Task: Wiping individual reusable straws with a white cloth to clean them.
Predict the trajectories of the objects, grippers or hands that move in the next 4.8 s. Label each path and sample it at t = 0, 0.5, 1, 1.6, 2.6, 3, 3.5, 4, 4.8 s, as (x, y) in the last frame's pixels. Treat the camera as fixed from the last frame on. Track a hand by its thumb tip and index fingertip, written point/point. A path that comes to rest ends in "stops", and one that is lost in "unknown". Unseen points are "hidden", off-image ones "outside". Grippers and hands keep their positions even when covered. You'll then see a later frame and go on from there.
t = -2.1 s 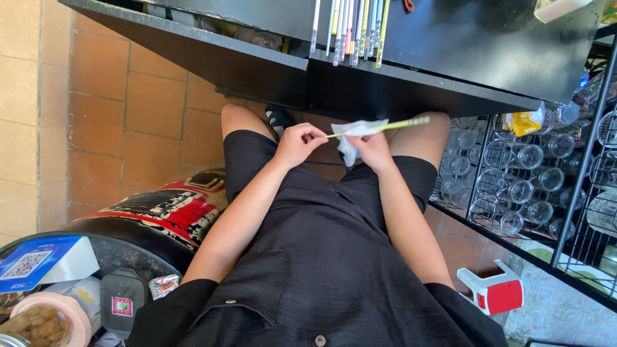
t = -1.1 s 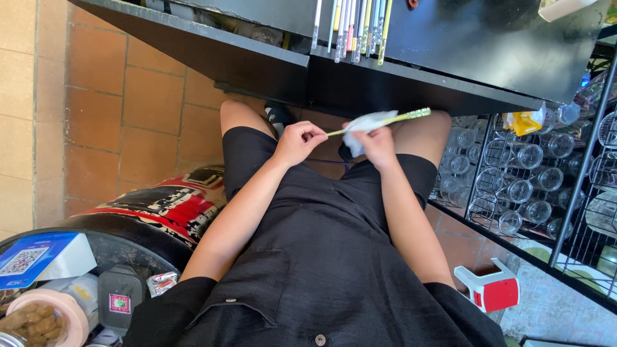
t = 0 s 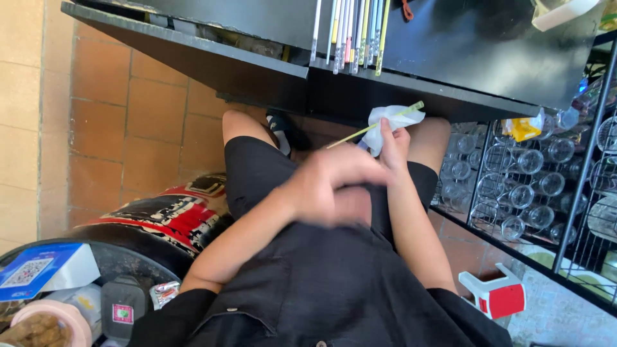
white cloth: (388, 124) (386, 123) (382, 123) (384, 124) (352, 144) (399, 124) (384, 125) (399, 121) (353, 139)
right hand: (386, 120)/(382, 118) (380, 121)/(378, 118) (381, 119)/(377, 119) (385, 119)/(379, 116) (342, 145)/(340, 138) (407, 118)/(398, 113) (383, 120)/(379, 116) (405, 117)/(399, 113) (349, 137)/(348, 135)

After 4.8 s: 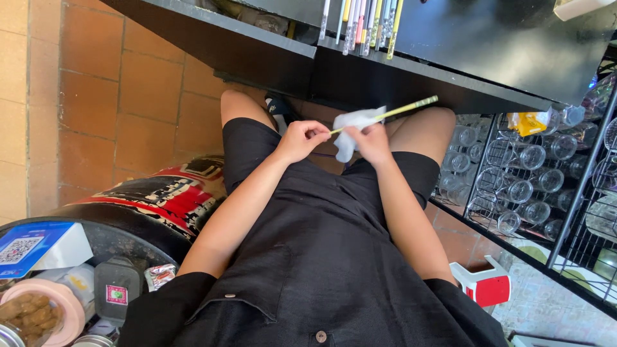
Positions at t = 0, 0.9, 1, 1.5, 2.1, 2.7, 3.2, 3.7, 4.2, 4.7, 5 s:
yellow straw: (382, 116) (385, 134) (384, 125) (374, 115) (374, 112) (375, 111) (373, 115) (379, 113) (373, 113) (378, 113) (380, 111)
white cloth: (355, 128) (348, 138) (352, 132) (410, 109) (373, 117) (380, 115) (396, 115) (370, 118) (403, 113) (376, 117) (361, 121)
left hand: (328, 136)/(329, 133) (328, 136)/(330, 137) (328, 135)/(328, 135) (322, 128)/(322, 128) (321, 125)/(321, 127) (322, 124)/(323, 128) (323, 127)/(320, 125) (326, 130)/(324, 129) (323, 121)/(323, 129) (324, 124)/(325, 132) (329, 133)/(328, 133)
right hand: (350, 126)/(349, 124) (342, 138)/(340, 130) (346, 133)/(345, 127) (414, 107)/(408, 102) (367, 117)/(368, 111) (384, 109)/(377, 105) (409, 106)/(393, 104) (372, 114)/(364, 115) (407, 108)/(400, 106) (370, 117)/(370, 112) (360, 120)/(357, 117)

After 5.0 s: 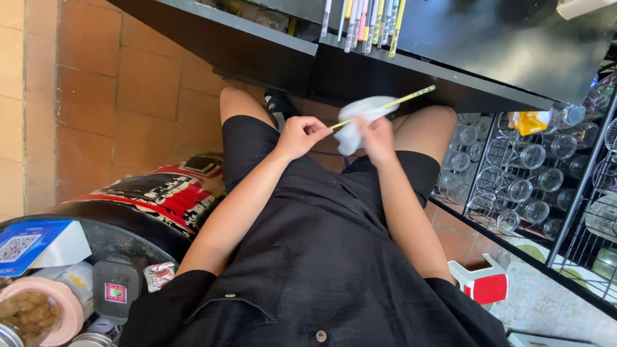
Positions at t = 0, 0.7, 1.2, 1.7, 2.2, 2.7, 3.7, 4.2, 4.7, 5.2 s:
white cloth: (362, 119) (378, 114) (404, 107) (405, 108) (361, 122) (407, 107) (409, 108) (347, 126) (397, 110) (357, 121)
left hand: (329, 131)/(328, 130) (324, 126)/(326, 124) (320, 119)/(321, 118) (321, 123)/(322, 122) (324, 127)/(326, 126) (318, 119)/(318, 118) (322, 124)/(321, 124) (328, 131)/(329, 132) (316, 113)/(316, 127) (327, 124)/(328, 134)
right hand: (360, 117)/(357, 114) (382, 110)/(378, 106) (400, 105)/(398, 100) (416, 104)/(410, 99) (354, 125)/(353, 119) (409, 105)/(402, 99) (415, 106)/(407, 101) (342, 129)/(340, 122) (405, 104)/(396, 99) (354, 120)/(351, 117)

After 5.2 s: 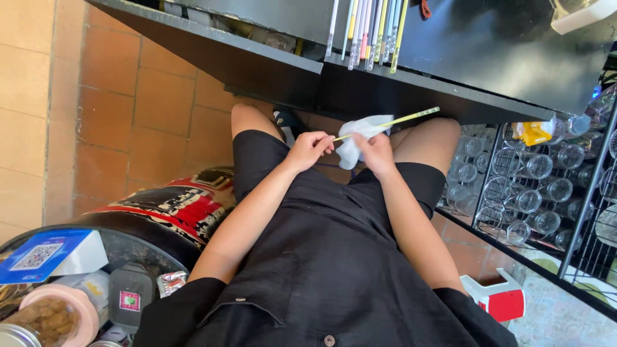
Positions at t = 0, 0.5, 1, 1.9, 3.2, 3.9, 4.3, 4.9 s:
yellow straw: (384, 125) (380, 127) (384, 129) (386, 136) (377, 127) (389, 125) (379, 125) (369, 110)
white cloth: (361, 135) (401, 125) (356, 141) (350, 143) (406, 126) (368, 134) (400, 126) (350, 141)
left hand: (331, 138)/(332, 147) (331, 142)/(331, 145) (335, 149)/(329, 149) (333, 141)/(330, 143) (325, 136)/(327, 135) (331, 140)/(333, 140) (325, 134)/(327, 133) (332, 142)/(331, 134)
right hand: (358, 134)/(354, 131) (403, 123)/(397, 118) (351, 143)/(350, 137) (344, 144)/(344, 138) (419, 121)/(408, 116) (364, 134)/(362, 130) (404, 121)/(396, 117) (342, 144)/(341, 138)

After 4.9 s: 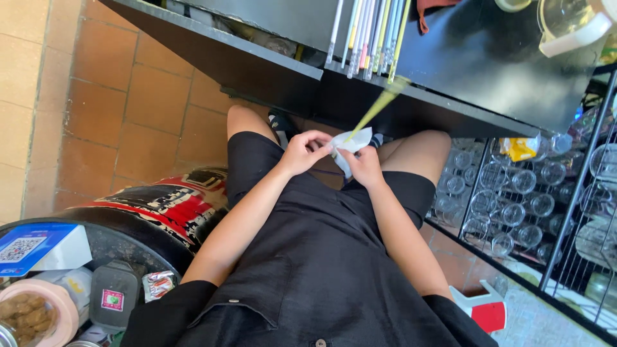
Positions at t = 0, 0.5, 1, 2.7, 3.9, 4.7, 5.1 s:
yellow straw: (367, 118) (294, 119) (273, 28) (337, 21) stops
white cloth: (348, 147) (343, 151) (356, 141) (363, 143) (418, 151) (405, 149) (406, 148)
black straw with gold tip: hidden hidden hidden hidden (382, 150) (372, 142) (381, 141)
left hand: (330, 148)/(330, 141) (278, 104)/(286, 111) (254, 81)/(260, 61) unknown
right hand: (341, 151)/(340, 145) (338, 155)/(337, 154) (362, 141)/(353, 136) (378, 142)/(365, 126) (430, 144)/(423, 139) (414, 142)/(412, 135) (417, 141)/(414, 134)

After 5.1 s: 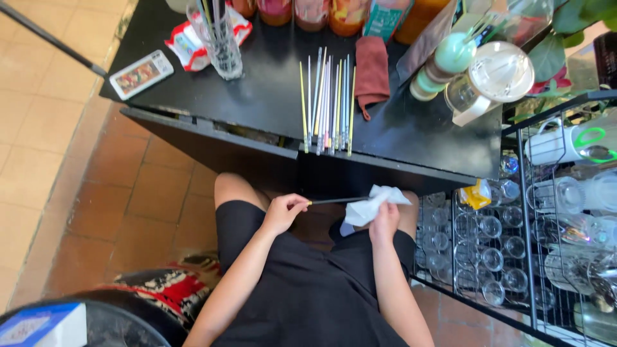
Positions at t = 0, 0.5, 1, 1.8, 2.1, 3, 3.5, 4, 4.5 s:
white cloth: (375, 204) (367, 204) (367, 203) (360, 205) (361, 201) (373, 204) (343, 212) (368, 201) (340, 205)
black straw with gold tip: (351, 200) (344, 203) (339, 202) (340, 205) (339, 203) (343, 204) (350, 196) (341, 205) (347, 195)
left hand: (305, 204)/(307, 205) (306, 222)/(307, 217) (303, 220)/(306, 214) (303, 220)/(307, 217) (304, 220)/(306, 215) (304, 214)/(306, 207) stops
right hand: (383, 197)/(380, 192) (372, 199)/(369, 199) (370, 198)/(371, 192) (365, 200)/(363, 198) (364, 194)/(363, 190) (381, 198)/(379, 192) (339, 203)/(338, 201) (378, 197)/(376, 192) (336, 202)/(337, 198)

